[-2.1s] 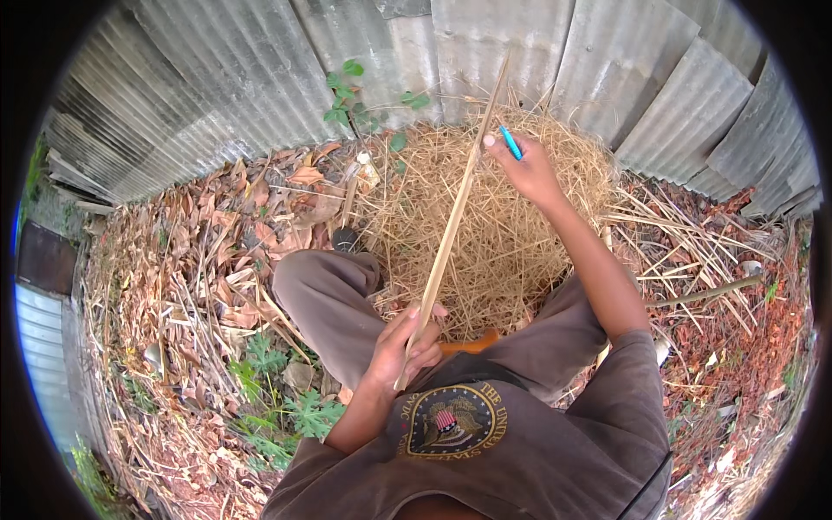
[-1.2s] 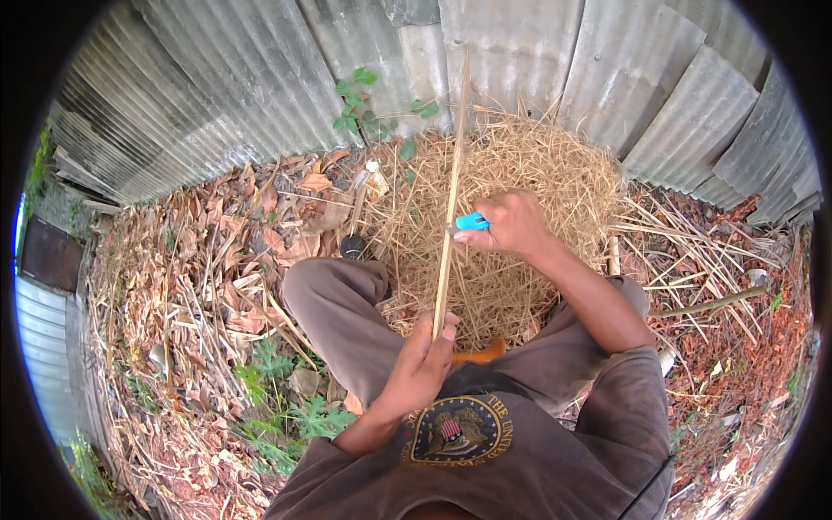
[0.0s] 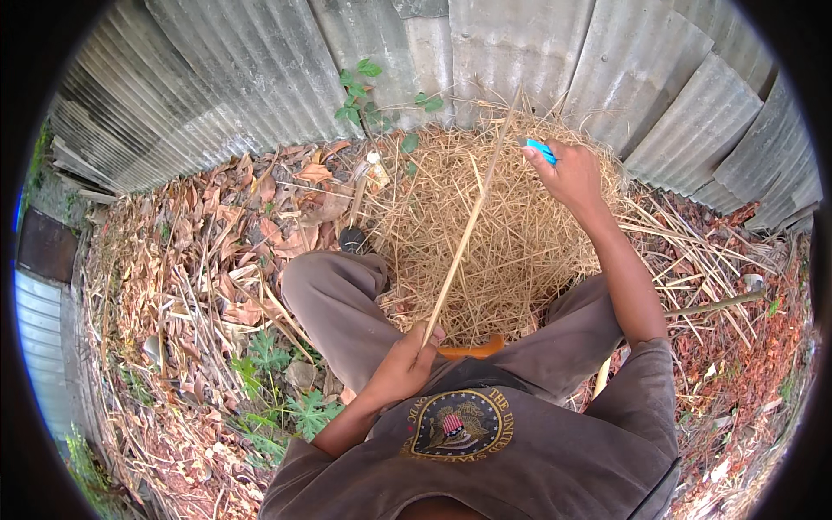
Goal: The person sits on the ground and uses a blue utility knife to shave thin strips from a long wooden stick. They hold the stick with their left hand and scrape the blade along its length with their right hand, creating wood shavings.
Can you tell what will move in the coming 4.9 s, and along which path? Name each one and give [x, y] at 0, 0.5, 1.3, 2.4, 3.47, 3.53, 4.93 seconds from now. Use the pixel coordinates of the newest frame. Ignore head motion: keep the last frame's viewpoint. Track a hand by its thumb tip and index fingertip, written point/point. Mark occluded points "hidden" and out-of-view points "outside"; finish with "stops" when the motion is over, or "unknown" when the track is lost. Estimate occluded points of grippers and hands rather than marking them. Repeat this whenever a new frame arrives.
long flat bamboo stick: [469, 231] [481, 232] [453, 236] [460, 223] [463, 229] [466, 230] [465, 251]
blue utility knife: [542, 151] [511, 179] [521, 190] [478, 230] [498, 193] [501, 188] [505, 191]
left hand: [433, 342]/[438, 328] [453, 341]/[458, 334] [431, 314]/[448, 317] [451, 317]/[456, 313] [449, 338]/[454, 323] [452, 345]/[457, 330] [447, 255]/[483, 267]
right hand: [519, 153]/[546, 162] [484, 185]/[499, 196] [499, 194]/[519, 200] [461, 248]/[496, 233] [473, 217]/[507, 211] [479, 202]/[512, 200] [481, 187]/[493, 208]

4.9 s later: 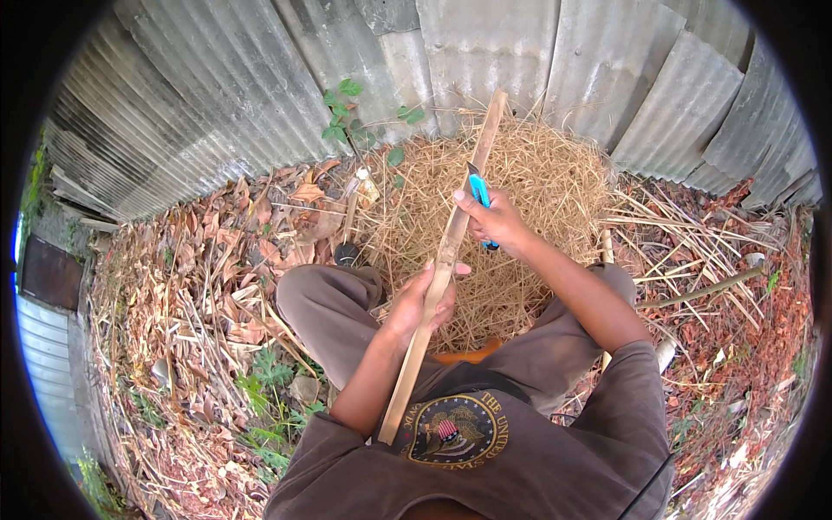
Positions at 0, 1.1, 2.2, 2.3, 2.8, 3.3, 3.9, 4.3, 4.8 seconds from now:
long flat bamboo stick: [446, 256] [425, 257] [433, 269] [420, 266] [419, 264] [438, 281] [445, 286] [417, 264] [425, 271]
blue utility knife: [481, 195] [453, 232] [462, 212] [446, 245] [449, 229] [489, 166] [501, 152] [447, 234] [450, 239]
left hand: [428, 262]/[465, 271] [432, 278]/[432, 258] [428, 289]/[444, 276] [422, 286]/[436, 271] [420, 287]/[429, 271] [433, 303]/[442, 285] [437, 301]/[445, 283] [426, 292]/[423, 271] [422, 281]/[442, 276]
right hand: [457, 193]/[471, 213] [440, 240]/[479, 218] [444, 220]/[483, 215] [429, 257]/[471, 243] [430, 250]/[472, 236] [459, 179]/[498, 190] [461, 173]/[497, 190] [438, 226]/[479, 225] [430, 258]/[468, 241]

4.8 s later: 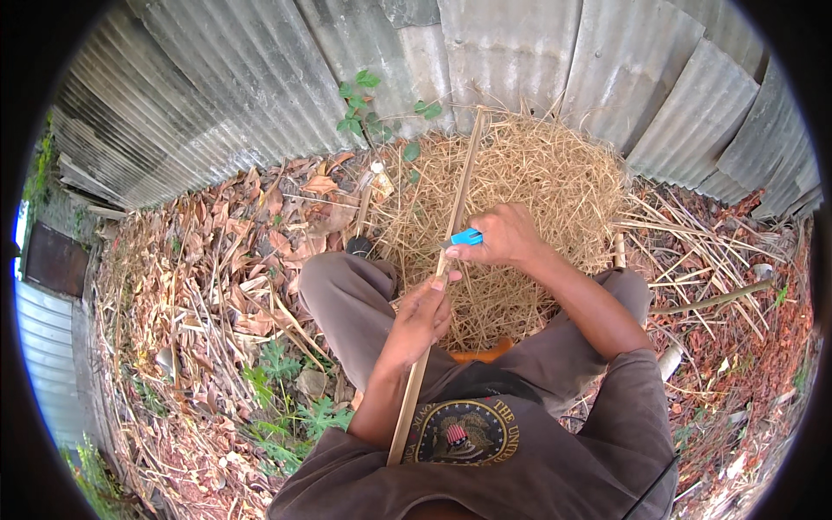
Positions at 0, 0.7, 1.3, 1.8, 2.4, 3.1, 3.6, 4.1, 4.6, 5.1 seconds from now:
long flat bamboo stick: [442, 270] [451, 290] [432, 269] [432, 258] [452, 276] [449, 255] [444, 269] [435, 235] [445, 240] [434, 231]
blue utility knife: [467, 238] [549, 141] [477, 243] [469, 225] [512, 160] [486, 210] [510, 163] [492, 190] [483, 198] [482, 204]
left hand: [439, 281]/[458, 275] [435, 304]/[461, 303] [419, 281]/[443, 301] [428, 272]/[443, 292] [451, 291]/[460, 312] [453, 272]/[458, 289] [446, 283]/[452, 305] [431, 206]/[451, 228] [433, 214]/[459, 239] [418, 208]/[445, 226]
right hand: [446, 257]/[484, 240] [517, 139]/[543, 168] [455, 264]/[490, 247] [451, 246]/[489, 229] [495, 162]/[524, 177] [464, 233]/[503, 214] [493, 163]/[520, 175] [471, 194]/[505, 203] [457, 203]/[467, 210] [460, 215]/[468, 220]

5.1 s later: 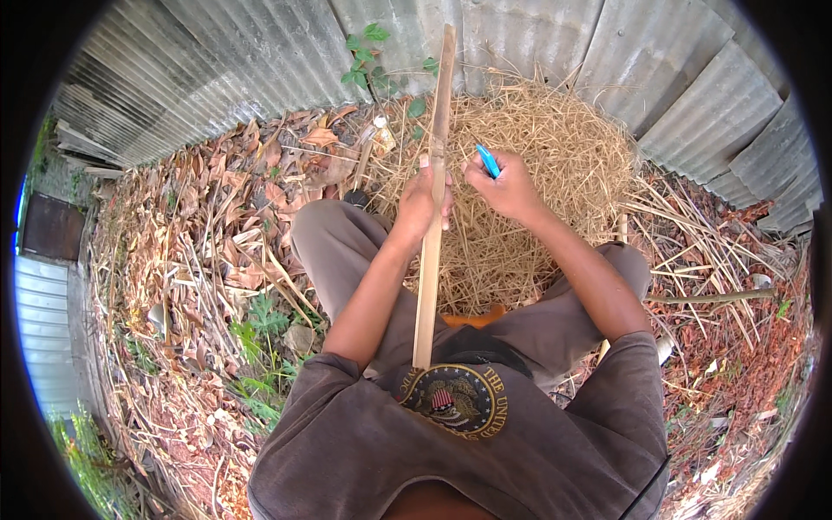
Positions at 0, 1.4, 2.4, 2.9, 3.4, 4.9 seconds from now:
long flat bamboo stick: [435, 185] [465, 192] [437, 196] [453, 245] [442, 228] [415, 255]
blue utility knife: [489, 161] [529, 137] [473, 185] [530, 120] [482, 167] hidden
left hand: [421, 159]/[448, 180] [432, 210]/[427, 192] [445, 211]/[447, 202] [458, 257]/[460, 247] [448, 245]/[450, 241] [418, 288]/[422, 266]
right hand: [465, 170]/[472, 176] [504, 127]/[515, 154] [452, 197]/[492, 193] [498, 130]/[531, 149] [460, 179]/[499, 184] [593, 82]/[596, 125]

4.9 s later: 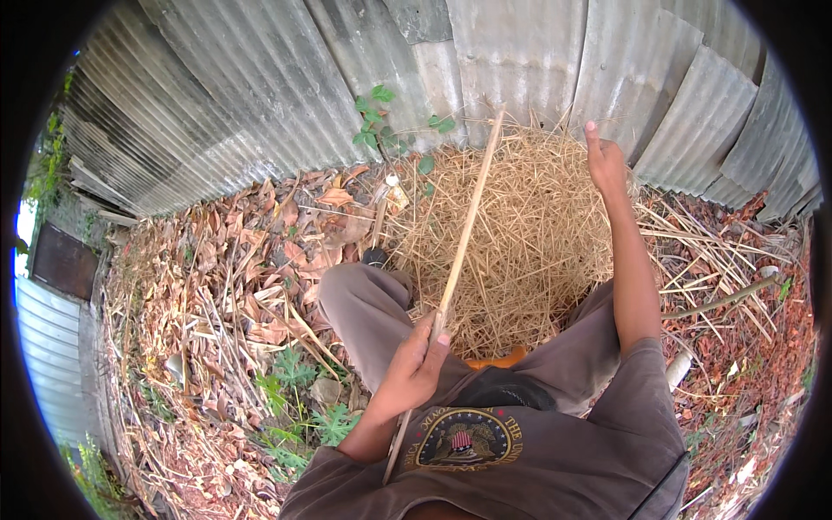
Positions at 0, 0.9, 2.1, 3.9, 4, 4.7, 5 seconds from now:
long flat bamboo stick: [443, 307] [439, 246] [464, 287] [449, 288] [449, 286] [451, 296] [452, 315]
blue utility knife: hidden [464, 238] [508, 185] [477, 251] [478, 250] [509, 169] [548, 144]
left hand: [448, 336]/[450, 316] [440, 258]/[449, 245] [465, 312]/[465, 295] [458, 314]/[445, 290] [459, 315]/[445, 290] [457, 324]/[453, 299] [447, 347]/[454, 325]
right hand: [583, 126]/[591, 165] [447, 255]/[486, 242] [485, 202]/[519, 199] [458, 279]/[492, 260] [459, 275]/[494, 257] [494, 174]/[521, 179] [531, 129]/[554, 163]

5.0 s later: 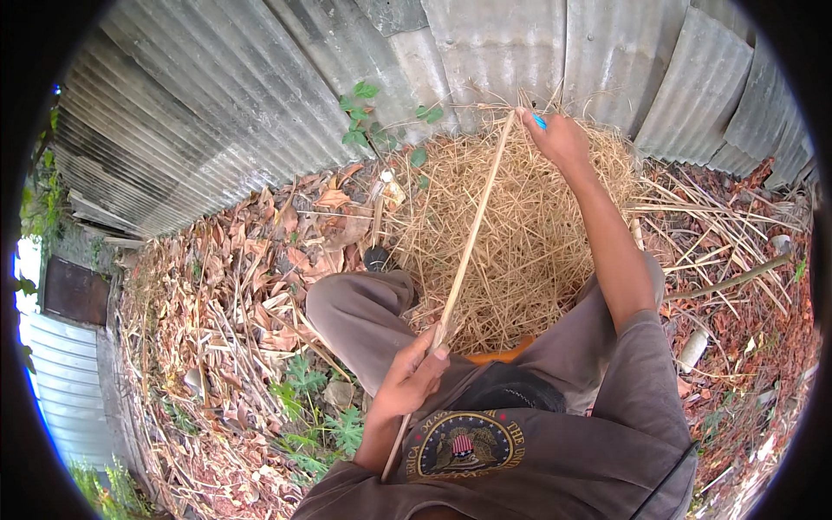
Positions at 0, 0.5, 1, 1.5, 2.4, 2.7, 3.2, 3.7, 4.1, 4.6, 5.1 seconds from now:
long flat bamboo stick: [447, 312] [439, 279] [452, 280] [470, 287] [454, 246] [461, 249] [444, 263] [454, 255] [453, 274] [461, 297] [432, 285]
blue utility knife: [539, 122] [465, 258] [480, 211] [518, 137] [492, 217] [487, 240] [478, 244] [486, 226] [497, 187] [526, 147] [577, 128]
left hand: [443, 346]/[450, 322] [434, 302]/[453, 286] [458, 308]/[468, 289] [469, 324]/[480, 303] [443, 273]/[460, 295] [448, 268]/[466, 296] [429, 276]/[445, 308] [440, 276]/[460, 309] [437, 286]/[454, 321] [443, 316]/[456, 353] [422, 303]/[441, 325]
right hand: [519, 108]/[549, 142] [448, 282]/[488, 258] [464, 231]/[500, 210] [498, 145]/[530, 144] [472, 237]/[508, 225] [472, 262]/[504, 241] [459, 263]/[496, 251] [466, 248]/[502, 229] [478, 204]/[513, 194] [505, 159]/[539, 158] [553, 118]/[586, 149]

